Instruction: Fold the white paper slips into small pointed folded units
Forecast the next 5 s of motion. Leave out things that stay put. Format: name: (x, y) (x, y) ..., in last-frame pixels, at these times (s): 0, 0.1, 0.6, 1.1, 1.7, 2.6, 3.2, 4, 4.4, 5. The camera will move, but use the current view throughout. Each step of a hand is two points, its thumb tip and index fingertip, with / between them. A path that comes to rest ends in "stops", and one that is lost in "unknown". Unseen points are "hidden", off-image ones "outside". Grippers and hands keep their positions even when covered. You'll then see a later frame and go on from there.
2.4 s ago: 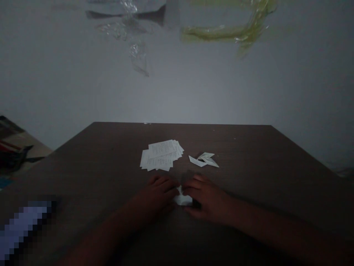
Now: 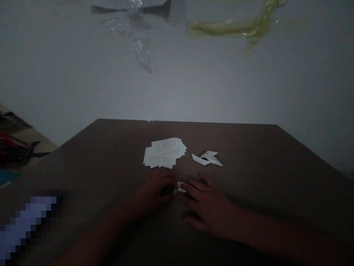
folded white paper slip: (180, 188) (180, 187) (178, 190) (180, 190) (183, 188) (184, 187) stops
left hand: (171, 193)/(176, 191) (171, 194)/(177, 191) (167, 197)/(177, 190) (171, 194)/(177, 192) (174, 195)/(180, 195) (177, 196)/(182, 194) (176, 196)/(185, 193) (177, 195)/(183, 193) (177, 193)/(184, 194) (174, 203)/(187, 194)
right hand: (181, 222)/(174, 197) (182, 222)/(174, 195) (181, 222)/(174, 196) (182, 221)/(178, 197) (185, 210)/(184, 195) (188, 198)/(185, 184) (190, 196)/(186, 183) (196, 188)/(190, 182) (193, 191)/(188, 189) (193, 190)/(189, 186)

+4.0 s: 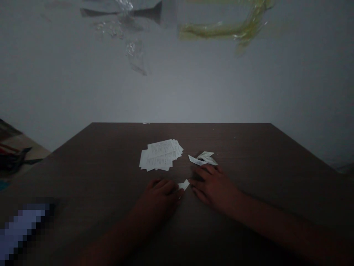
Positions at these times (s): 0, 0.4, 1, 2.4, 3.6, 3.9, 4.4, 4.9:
left hand: (175, 197)/(181, 195) (175, 196)/(182, 196) (172, 206)/(185, 196) (172, 198)/(177, 196) (174, 188)/(179, 186) (171, 186)/(177, 187) (174, 192)/(178, 194) (173, 189)/(175, 189)
right hand: (194, 189)/(188, 183) (191, 193)/(186, 191) (191, 191)/(186, 188) (191, 190)/(187, 186) (192, 188)/(184, 185) (193, 184)/(185, 184) (188, 187)/(185, 186) (189, 189)/(186, 192)

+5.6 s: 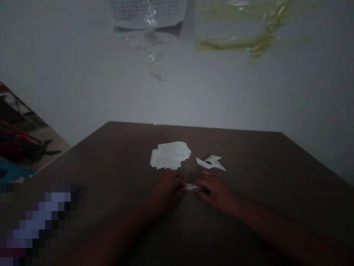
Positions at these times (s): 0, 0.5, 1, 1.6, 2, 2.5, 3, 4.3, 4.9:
folded white paper slip: (190, 187) (189, 182) (189, 183) (188, 183) (188, 183) (190, 192) (189, 194) (190, 194) (190, 190)
left hand: (181, 190)/(184, 191) (177, 185)/(182, 188) (177, 185)/(182, 188) (177, 182)/(180, 187) (177, 185)/(179, 185) (181, 200)/(192, 195) (180, 203)/(192, 195) (181, 204)/(193, 195) (180, 196)/(188, 193)
right hand: (195, 190)/(193, 190) (198, 184)/(200, 185) (197, 184)/(196, 185) (197, 183)/(196, 188) (195, 183)/(194, 181) (197, 185)/(195, 186) (197, 186)/(197, 188) (195, 189)/(193, 191) (196, 198)/(196, 196)

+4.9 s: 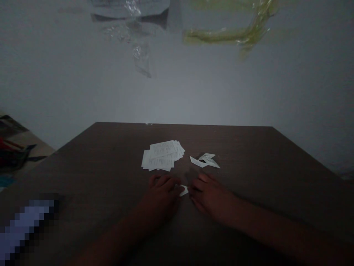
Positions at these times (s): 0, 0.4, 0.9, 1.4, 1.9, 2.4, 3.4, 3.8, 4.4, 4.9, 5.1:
folded white paper slip: (184, 191) (178, 187) (178, 187) (177, 188) (178, 186) (179, 186) (181, 192) (183, 197) (185, 202) stops
left hand: (174, 198)/(183, 194) (169, 191)/(170, 189) (168, 187)/(170, 187) (166, 187)/(172, 189) (166, 194)/(175, 195) (166, 195)/(174, 199) (170, 194)/(171, 196) (169, 198)/(174, 203) (169, 205)/(175, 211) (168, 208)/(180, 204) (174, 213)/(182, 203)
right hand: (191, 198)/(190, 197) (188, 204)/(190, 202) (187, 205)/(187, 200) (186, 203)/(188, 200) (186, 202)/(186, 203) (189, 199)/(185, 200) (190, 193)/(187, 196) (193, 198)/(190, 202) (194, 202)/(192, 206) (198, 205)/(191, 208) (197, 209)/(192, 208)

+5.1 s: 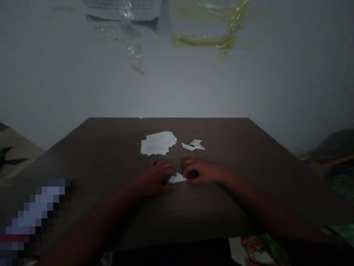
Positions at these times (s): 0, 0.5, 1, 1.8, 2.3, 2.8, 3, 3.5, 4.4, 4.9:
folded white paper slip: (178, 178) (178, 176) (175, 168) (177, 170) (177, 171) (175, 168) (175, 168) (178, 172) (179, 178) (179, 179)
left hand: (170, 186)/(176, 178) (170, 178)/(178, 177) (170, 170)/(176, 169) (177, 169)/(177, 163) unknown
right hand: (188, 182)/(184, 181) (186, 179)/(183, 179) (178, 177)/(175, 166) (178, 168)/(176, 166) (181, 168)/(177, 169) (176, 174)/(176, 167) (174, 175)/(177, 167) (178, 169)/(181, 170) (180, 173)/(180, 177) (183, 183)/(176, 177)

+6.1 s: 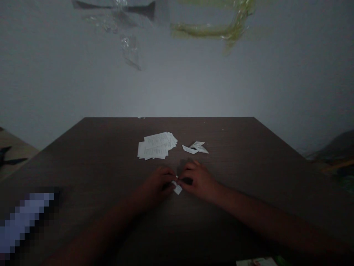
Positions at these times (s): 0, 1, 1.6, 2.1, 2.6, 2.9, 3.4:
folded white paper slip: (177, 187) (178, 188) (179, 188) (178, 181) stops
left hand: (171, 185)/(179, 183) (168, 190)/(176, 187) (171, 189)/(180, 190) (170, 179)/(175, 183) (172, 179)/(174, 180) (171, 179)/(170, 182) (173, 178)/(168, 183)
right hand: (177, 184)/(178, 182) (183, 189)/(179, 187) (180, 194)/(178, 189) (180, 181)/(179, 184) (179, 180)/(178, 179) (182, 180)/(182, 179) (182, 176)/(187, 177)

